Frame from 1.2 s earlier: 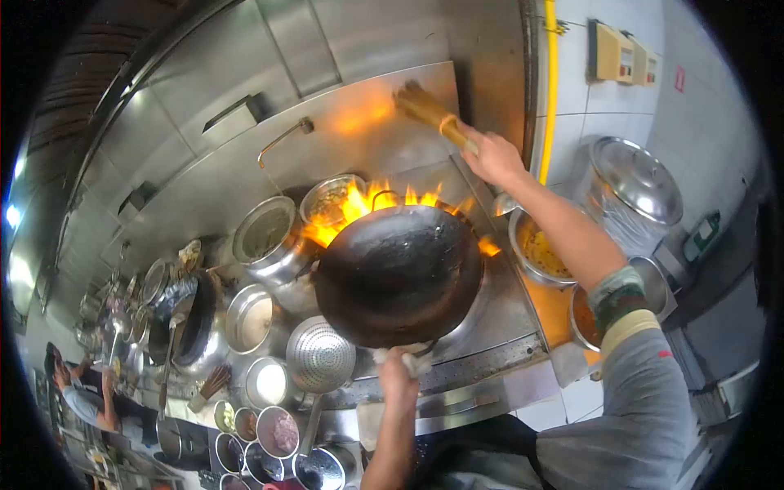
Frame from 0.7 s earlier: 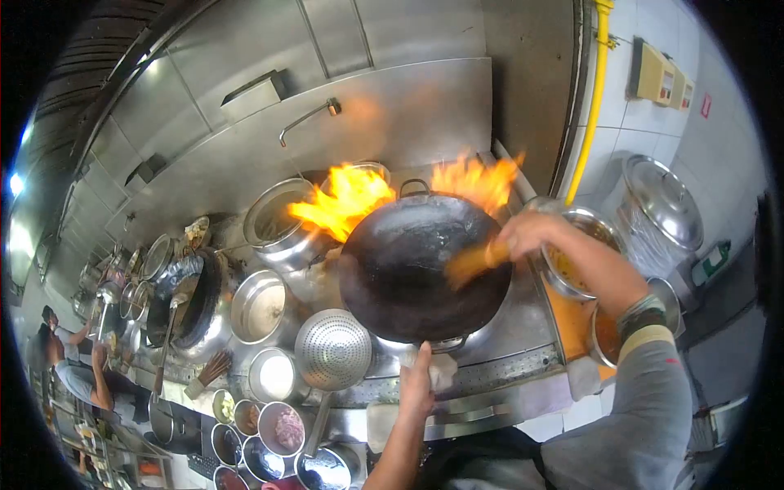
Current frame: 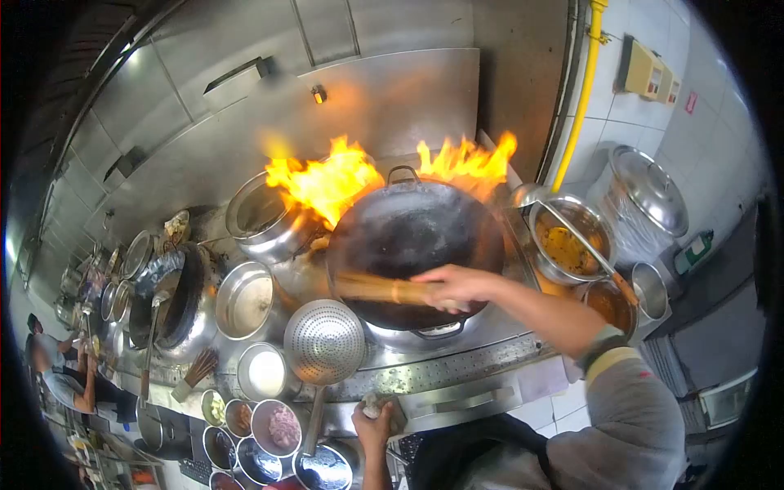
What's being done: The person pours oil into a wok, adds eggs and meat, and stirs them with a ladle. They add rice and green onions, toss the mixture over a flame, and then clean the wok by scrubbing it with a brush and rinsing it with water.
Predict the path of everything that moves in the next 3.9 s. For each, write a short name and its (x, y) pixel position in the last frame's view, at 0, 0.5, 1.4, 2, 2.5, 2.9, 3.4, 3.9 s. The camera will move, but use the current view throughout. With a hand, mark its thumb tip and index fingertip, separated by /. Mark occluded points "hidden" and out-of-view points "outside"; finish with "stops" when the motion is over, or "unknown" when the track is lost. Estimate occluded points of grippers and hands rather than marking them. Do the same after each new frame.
bamboo wok brush: (394, 292) (509, 290) (437, 279) (517, 337) stops
steel ladle with wooden handle: (578, 238) (578, 238) (578, 238) (578, 238) (623, 228) (655, 258) (653, 266) (494, 288)
left hand: (388, 402)/(365, 400) (459, 333)/(448, 324) (459, 323)/(449, 326) (458, 329)/(448, 331) (455, 331)/(447, 334) (456, 332)/(449, 332) (432, 351)/(421, 340) (385, 409)/(367, 400)
right hand: (433, 289)/(421, 269) (543, 279)/(527, 264) (474, 268)/(468, 262) (537, 358)/(546, 338) (597, 268)/(596, 245) (612, 298)/(609, 280) (612, 306)/(604, 285) (511, 312)/(511, 275)

